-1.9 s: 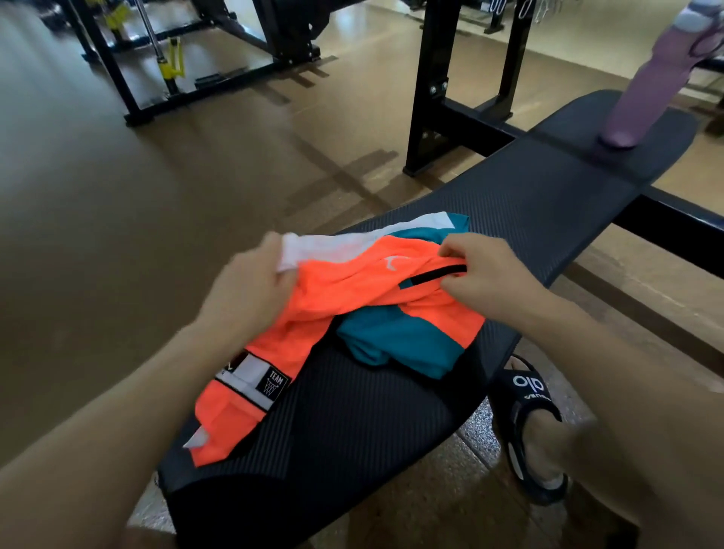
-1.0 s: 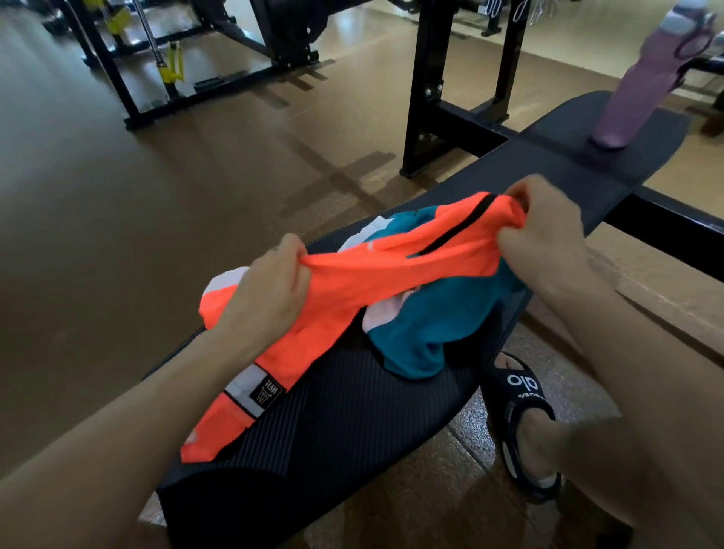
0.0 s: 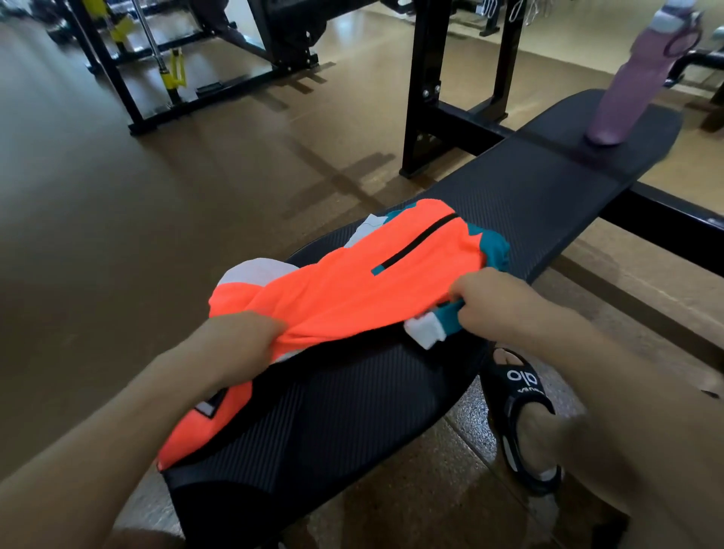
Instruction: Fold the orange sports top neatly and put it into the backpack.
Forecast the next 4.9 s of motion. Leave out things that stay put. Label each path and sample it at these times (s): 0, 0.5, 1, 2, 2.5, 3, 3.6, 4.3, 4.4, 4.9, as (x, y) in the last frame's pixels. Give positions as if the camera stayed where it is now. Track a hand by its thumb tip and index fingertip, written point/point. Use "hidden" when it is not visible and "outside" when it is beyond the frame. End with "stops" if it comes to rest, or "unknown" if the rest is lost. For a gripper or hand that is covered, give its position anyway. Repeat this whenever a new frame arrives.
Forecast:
orange and teal sports top: (339, 297) (355, 324) (376, 311) (386, 269) (386, 274) (401, 288) (394, 308) (381, 298) (375, 300) (377, 307)
left hand: (280, 340)/(286, 337) (352, 276)/(358, 235) (376, 227)/(371, 231) (448, 307)/(428, 283) (439, 302)/(414, 309) (377, 387)/(396, 354) (381, 377)/(378, 344) (281, 293)/(284, 287) (286, 284)/(285, 291) (208, 293)/(203, 293)
right hand: (469, 307)/(458, 309) (486, 254)/(505, 241) (512, 236)/(510, 230) (531, 225)/(547, 197) (515, 281)/(549, 266) (509, 328)/(500, 318) (520, 311)/(522, 271) (334, 378)/(324, 362) (309, 425)/(303, 401) (342, 438)/(343, 433)

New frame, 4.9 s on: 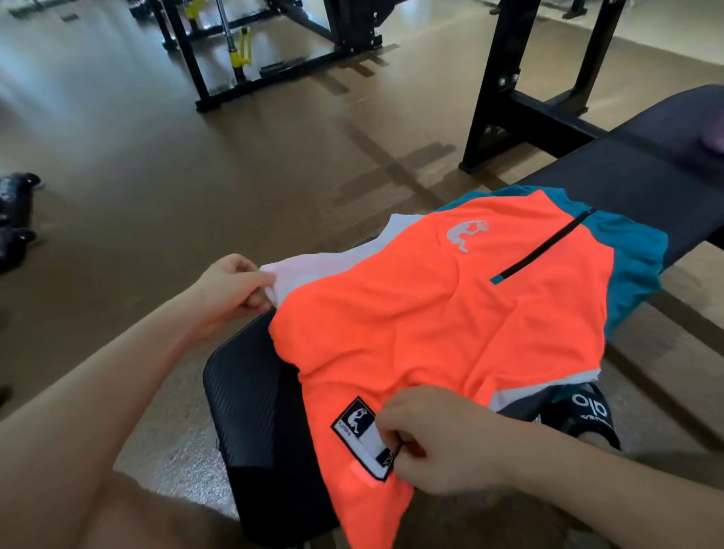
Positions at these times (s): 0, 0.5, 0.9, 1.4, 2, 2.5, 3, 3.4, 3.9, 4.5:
orange and teal sports top: (447, 317) (450, 325) (453, 321) (442, 320) (436, 330) (437, 336) (433, 340) (437, 340) (439, 342) (428, 349)
left hand: (273, 280)/(267, 279) (312, 320)/(309, 314) (295, 290)/(298, 291) (234, 365)/(240, 359) (233, 365)/(187, 357) (253, 376)/(248, 360) (205, 388)/(199, 382) (232, 424)/(229, 402) (240, 461)/(236, 440) (227, 510)/(232, 462)
right hand: (405, 453)/(405, 448) (385, 465)/(392, 464) (397, 436)/(381, 394) (407, 419)/(404, 385) (357, 479)/(365, 447) (342, 468)/(349, 471) (376, 485)/(363, 444) (372, 487)/(361, 448) (373, 489)/(341, 418) (429, 442)/(416, 377)

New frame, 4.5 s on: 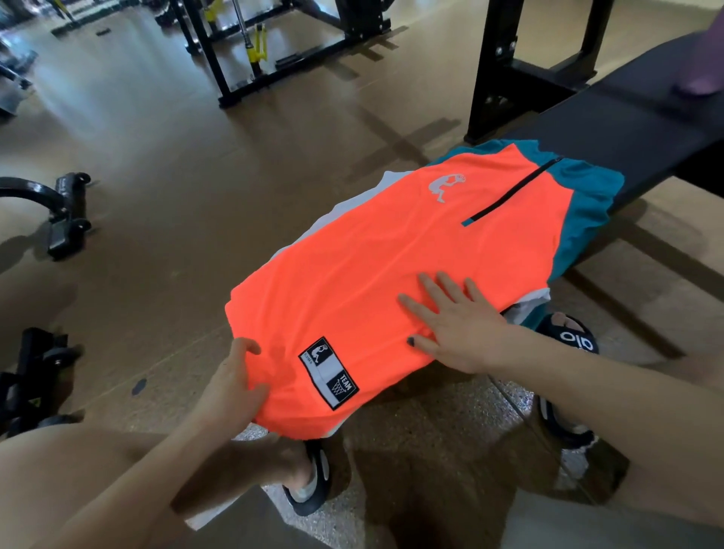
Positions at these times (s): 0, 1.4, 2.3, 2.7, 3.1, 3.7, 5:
orange and teal sports top: (407, 266) (417, 276) (441, 256) (450, 249) (454, 231) (450, 245) (435, 248)
left hand: (256, 387)/(258, 354) (439, 360)/(438, 343) (466, 166)/(468, 152) (515, 153)/(507, 145) (523, 139)/(537, 130) (525, 124)/(514, 121) (617, 349)/(590, 300)
right hand: (408, 335)/(400, 290) (554, 242)/(577, 211) (527, 189)/(540, 160) (583, 171)/(597, 163) (595, 167)/(598, 156) (611, 175)/(631, 168) (601, 269)/(582, 266)

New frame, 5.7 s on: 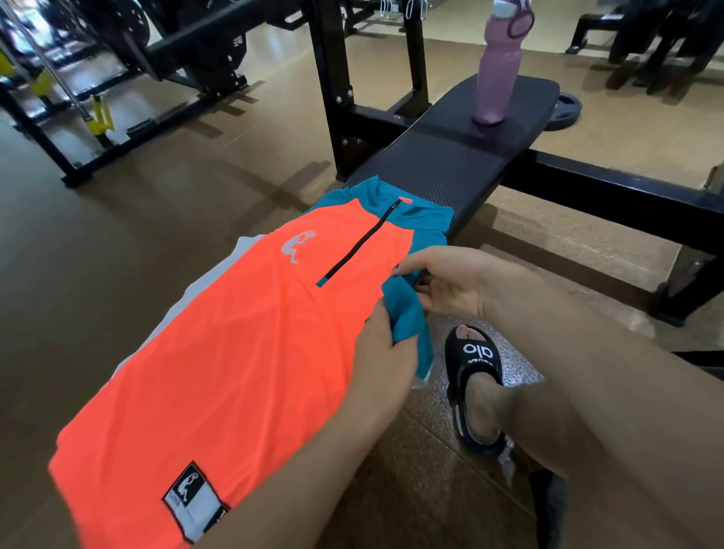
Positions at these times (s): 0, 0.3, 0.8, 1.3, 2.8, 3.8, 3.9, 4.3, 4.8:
orange and teal sports top: (266, 340) (265, 339) (275, 326) (270, 322) (313, 302) (271, 318) (266, 320) (281, 332) (266, 343)
left hand: (410, 325)/(414, 302) (393, 306)/(403, 306) (308, 298)/(311, 311) (310, 358)/(317, 319) (307, 216)/(326, 216) (236, 207)/(230, 201) (240, 220)/(242, 209) (270, 311)/(274, 300) (251, 314)/(260, 310)
right hand: (393, 274)/(393, 262) (419, 261)/(427, 256) (386, 236)/(396, 214) (417, 254)/(409, 244) (337, 218)/(336, 199) (341, 219)/(340, 198) (342, 219)/(342, 199) (344, 226)/(341, 216) (322, 265)/(308, 245)

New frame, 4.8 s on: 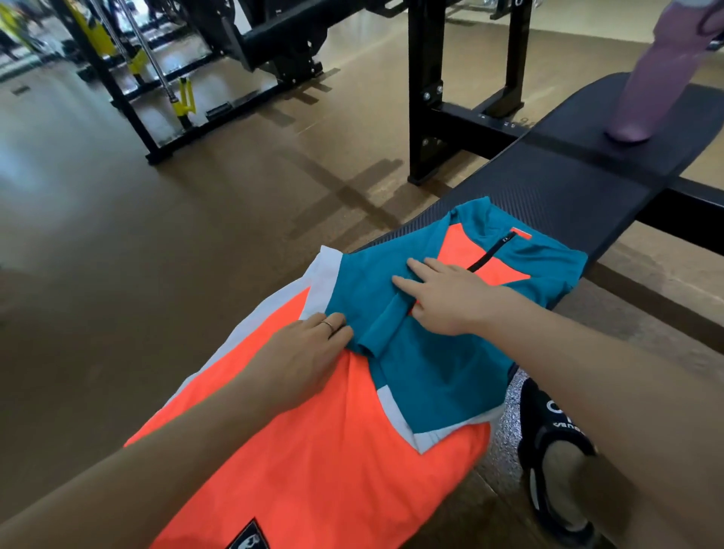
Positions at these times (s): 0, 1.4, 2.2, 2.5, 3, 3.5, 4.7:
orange and teal sports top: (339, 385) (302, 433) (308, 441) (322, 429) (405, 357) (440, 313) (442, 308)
left hand: (328, 352)/(335, 344) (97, 476)/(97, 471) (85, 456)/(116, 434) (153, 387)/(168, 372) (322, 209)/(329, 209) (439, 170)/(435, 164) (439, 211)/(442, 205)
right hand: (410, 302)/(394, 273) outside outside (277, 496)/(260, 479) (532, 347)/(529, 337) (599, 275)/(591, 274) (603, 319)/(602, 314)

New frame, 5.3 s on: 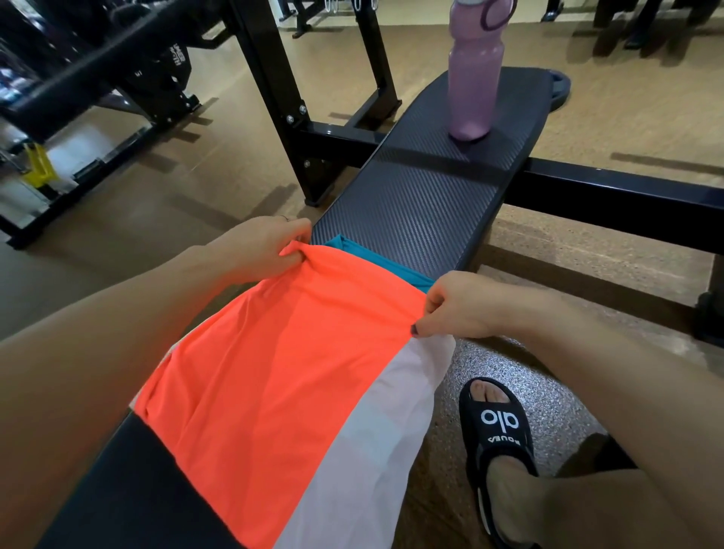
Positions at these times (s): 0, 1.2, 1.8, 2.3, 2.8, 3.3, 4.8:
orange and teal sports top: (311, 385) (313, 374) (314, 367) (321, 373) (318, 381) (318, 383) (327, 364)
left hand: (296, 253)/(301, 250) (290, 228)/(288, 227) unknown
right hand: (408, 331)/(431, 331) (437, 333)/(453, 337) (473, 334)/(472, 338) (475, 302)/(477, 298) (351, 279)/(377, 251) (364, 272)/(380, 248) unknown

